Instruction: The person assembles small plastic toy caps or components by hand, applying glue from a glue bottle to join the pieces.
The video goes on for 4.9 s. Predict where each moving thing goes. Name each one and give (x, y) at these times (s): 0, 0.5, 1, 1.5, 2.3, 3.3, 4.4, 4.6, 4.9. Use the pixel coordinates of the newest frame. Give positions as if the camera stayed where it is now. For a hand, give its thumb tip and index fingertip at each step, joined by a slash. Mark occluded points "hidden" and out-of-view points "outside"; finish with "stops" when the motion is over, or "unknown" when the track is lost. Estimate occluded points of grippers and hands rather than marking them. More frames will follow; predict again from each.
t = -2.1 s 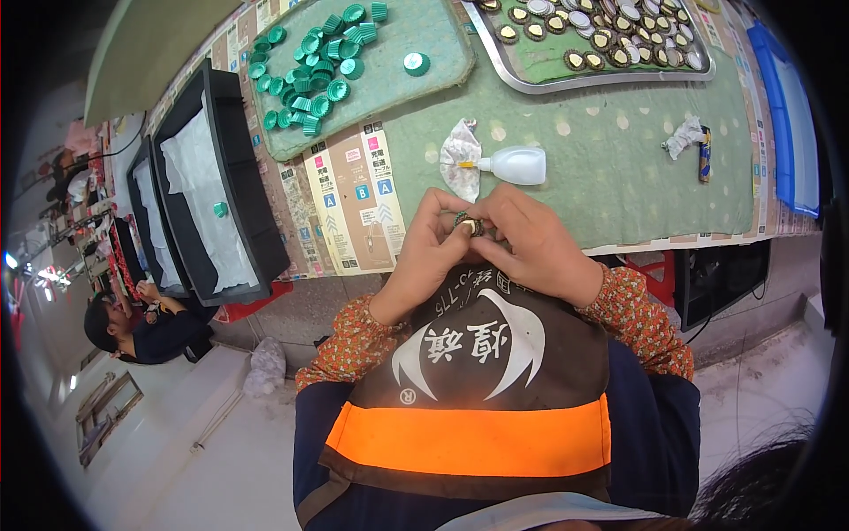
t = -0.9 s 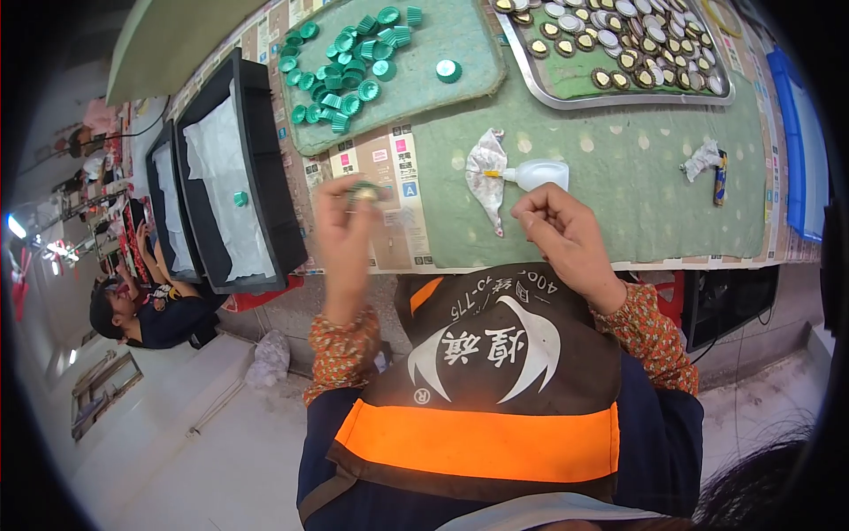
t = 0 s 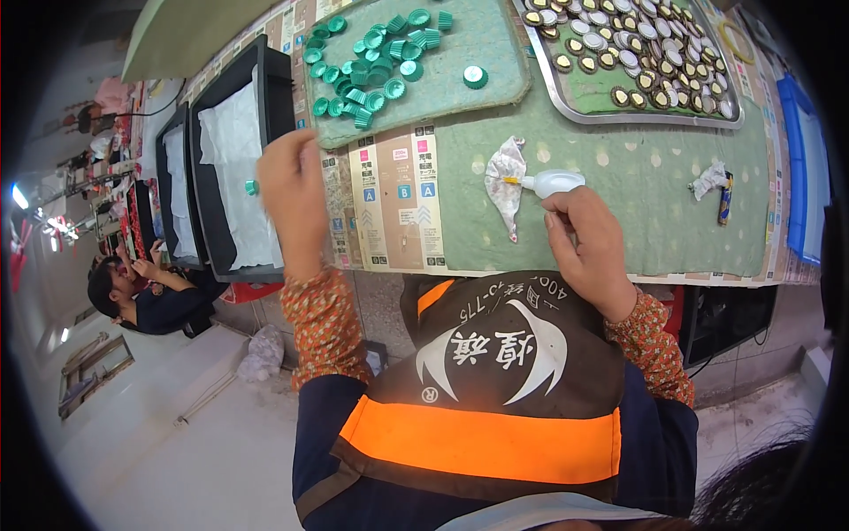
glue bottle with yellow nozzle: (557, 183) (547, 186) (544, 194) (549, 207) (550, 269) (560, 226) (555, 199) stops
green fluted plastic cup: hidden (363, 122) (514, 219) (509, 216) (496, 223) (472, 216) stops
brown disc with cream heart: (620, 97) (620, 97) (620, 97) (620, 97) (620, 97) (620, 97) (620, 97) (620, 97) (606, 60)
left hand: (316, 147)/(311, 137) (382, 118)/(377, 110) (506, 234)/(508, 203) (503, 225)/(514, 199) (484, 227)/(503, 201) (464, 222)/(470, 201) (468, 235)/(468, 199) stops
right hand: (553, 219)/(551, 206) (558, 203)/(547, 165) (522, 208)/(530, 192) (534, 219)/(544, 190) (530, 279)/(545, 243) (552, 228)/(560, 207) (580, 176)/(583, 154) (617, 114)/(620, 101) (613, 59)/(613, 47)

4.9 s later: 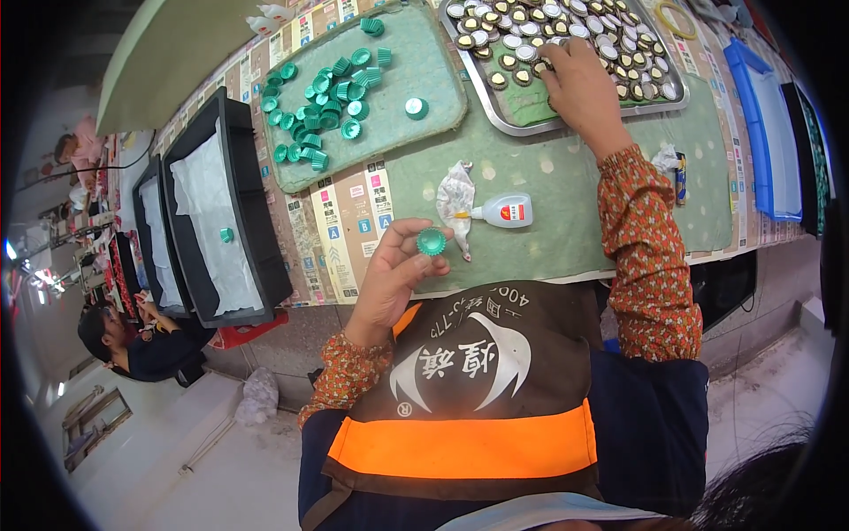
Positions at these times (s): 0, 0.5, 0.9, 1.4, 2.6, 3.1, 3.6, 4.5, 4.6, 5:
green fluted plastic cup: (431, 242) (436, 236) (444, 238) (449, 241) (459, 250) (458, 256) (462, 263) (236, 241) (216, 246) hidden
brown disc with cream heart: (541, 68) (546, 180) (547, 183) (525, 197) (465, 254) (457, 261) (461, 269) (239, 244) (219, 247) hidden
left hand: (426, 257)/(424, 223) (424, 243)/(436, 220) (433, 244)/(450, 223) (436, 247)/(455, 223) (456, 262)/(464, 234) (460, 261)/(457, 245) (461, 269)/(460, 254) (240, 239)/(231, 231) (218, 243)/(212, 239) (254, 210)/(247, 198)
right hand: (548, 66)/(547, 53) (556, 170)/(557, 164) (559, 196)/(559, 171) (536, 212)/(536, 185) (479, 270)/(473, 243) (470, 273)/(470, 249) (468, 272)/(476, 263) (501, 239)/(499, 240) (501, 240)/(500, 241) (508, 236)/(506, 222)

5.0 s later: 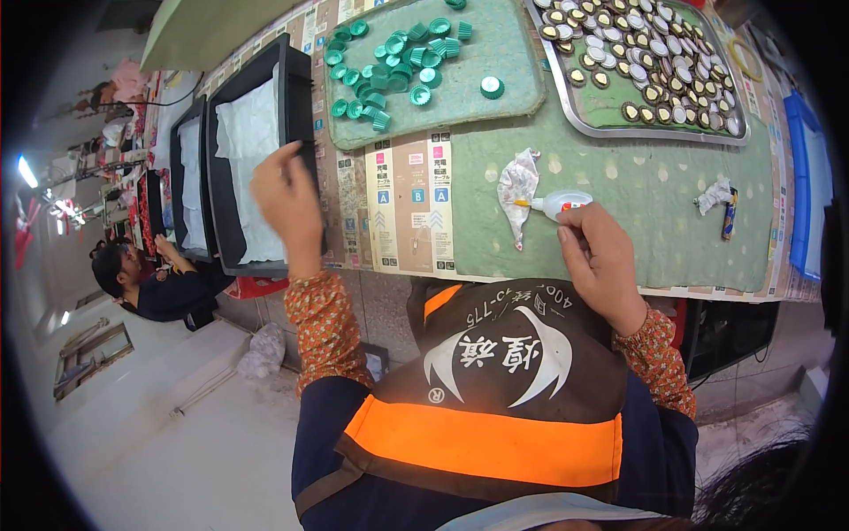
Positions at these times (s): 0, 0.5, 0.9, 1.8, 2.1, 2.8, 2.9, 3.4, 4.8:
glue bottle with yellow nozzle: (564, 204) (558, 208) (551, 206) (566, 246) (559, 267) (554, 265) (563, 259) (568, 222) (572, 211)
green fluted plastic cup: (381, 121) (410, 137) (519, 228) (499, 224) (498, 226) (500, 231) (498, 225) (482, 227) (482, 215)
brown disc with cream heart: (630, 112) (630, 112) (630, 112) (630, 112) (630, 112) (630, 112) (630, 112) (630, 112) (604, 88)
left hand: (304, 161)/(299, 148) (419, 153)/(408, 142) (517, 241)/(510, 217) (480, 210)/(511, 207) (478, 210)/(513, 212) (481, 214)/(515, 218) (476, 212)/(512, 220) (464, 217)/(483, 216) (474, 224)/(482, 192)
right hand: (566, 234)/(567, 220) (565, 221)/(557, 182) (527, 218)/(534, 201) (551, 261)/(557, 220) (539, 275)/(549, 244) (537, 271)/(548, 245) (543, 265)/(555, 238) (561, 227)/(566, 206) (603, 92)/(611, 78)

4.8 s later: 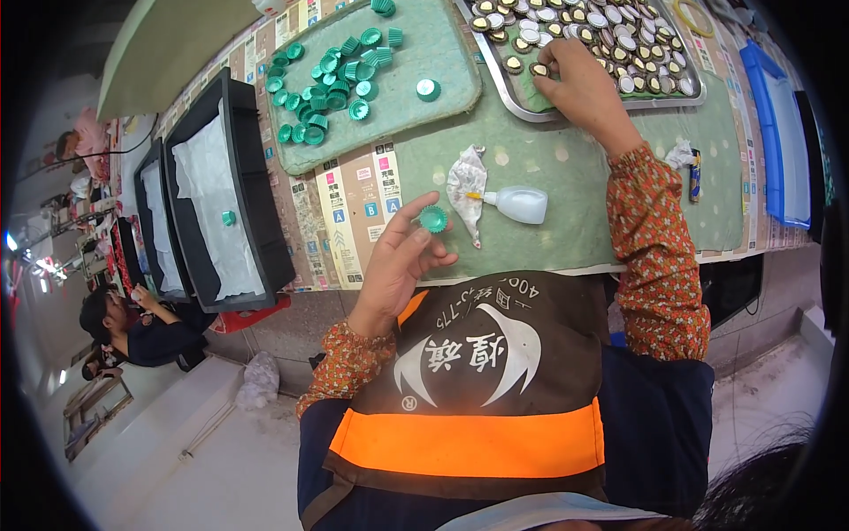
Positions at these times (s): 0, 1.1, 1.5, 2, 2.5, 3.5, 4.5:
green fluted plastic cup: (432, 219) (449, 225) (456, 233) (459, 237) (462, 241) (458, 241) (466, 257)
brown disc with cream heart: (540, 69) (535, 194) (469, 237) (470, 240) (472, 243) (459, 246) (465, 263)
left hand: (425, 229)/(430, 196) (433, 226)/(459, 206) (443, 232)/(465, 216) (450, 236)/(467, 218) (453, 241)/(469, 221) (459, 248)/(455, 228) (467, 267)/(460, 247)
right hand: (541, 73)/(547, 57) (549, 207)/(548, 179) (483, 253)/(474, 223) unknown

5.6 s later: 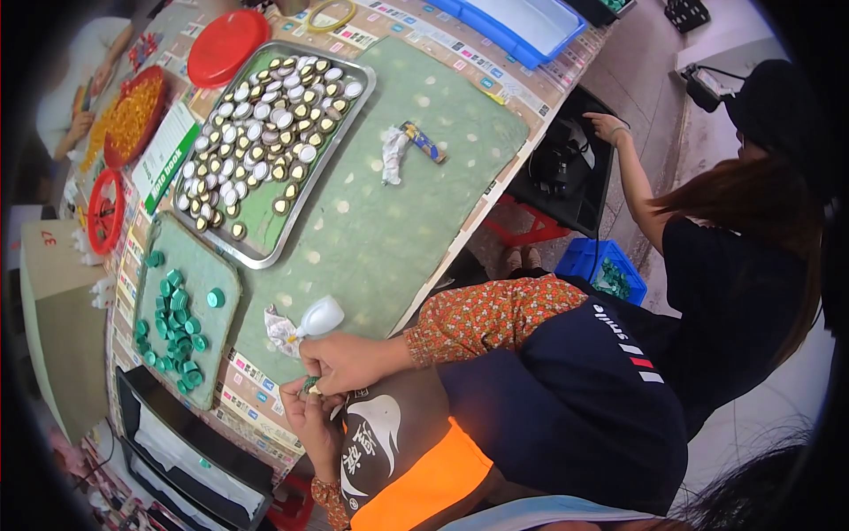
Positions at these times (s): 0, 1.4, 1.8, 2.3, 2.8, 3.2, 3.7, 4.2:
green fluted plastic cup: (310, 385) (308, 385) (311, 384) (295, 390) (305, 411) (302, 421) (298, 435) (211, 483)
brown disc with cream heart: (314, 389) hidden hidden (301, 384) (311, 397) (315, 398) (321, 400) (215, 467)
left hand: (310, 388)/(305, 377) (306, 391)/(301, 383) (311, 389)/(303, 381) (310, 385)/(296, 367) (308, 394)/(298, 385) (330, 418)/(321, 407) (336, 408)/(310, 391) (225, 465)/(210, 467)
right hand: (319, 388)/(322, 368) (317, 394)/(323, 374) (318, 392)/(324, 369) (304, 384)/(316, 374) (313, 399)/(325, 385) (332, 418)/(339, 404) (318, 395)/(329, 392) (321, 373)/(324, 369)

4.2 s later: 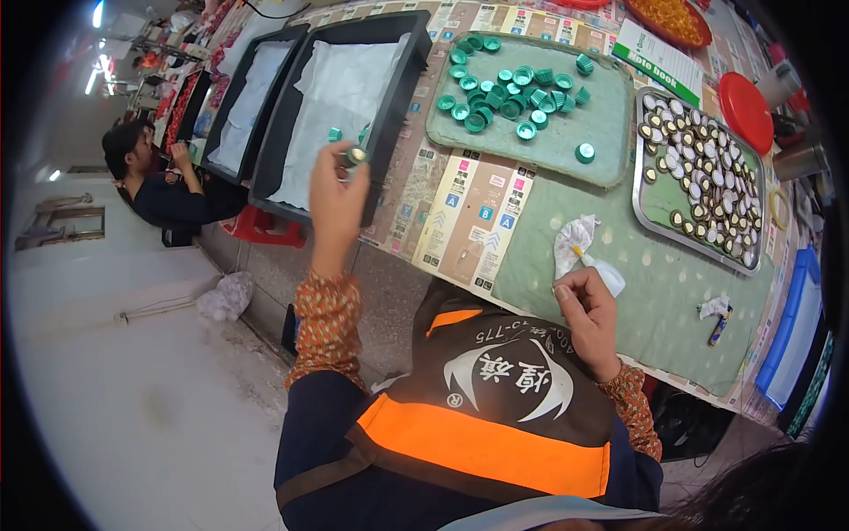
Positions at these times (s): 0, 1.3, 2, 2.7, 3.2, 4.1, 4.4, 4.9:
glue bottle with yellow nozzle: (606, 276) (591, 259) (571, 262) (569, 259) (565, 254) (573, 322) (571, 318) (567, 317)
green fluted plastic cup: (475, 122) (468, 127) (553, 261) (563, 275) (551, 262) (526, 268) (536, 269) (536, 272)
left hand: (364, 169)/(353, 149) (454, 128)/(449, 116) (531, 263)/(540, 234) (531, 278)/(540, 250) (524, 255)/(533, 232) (508, 259)/(529, 252) (518, 261)/(538, 257) (519, 264)/(538, 260)
right hand: (558, 289)/(559, 289) (581, 276)/(596, 250) (558, 273)/(574, 252) (555, 274)/(564, 253) (552, 264)/(563, 238) (553, 328)/(573, 300) (551, 323)/(571, 297) (548, 322)/(567, 298)

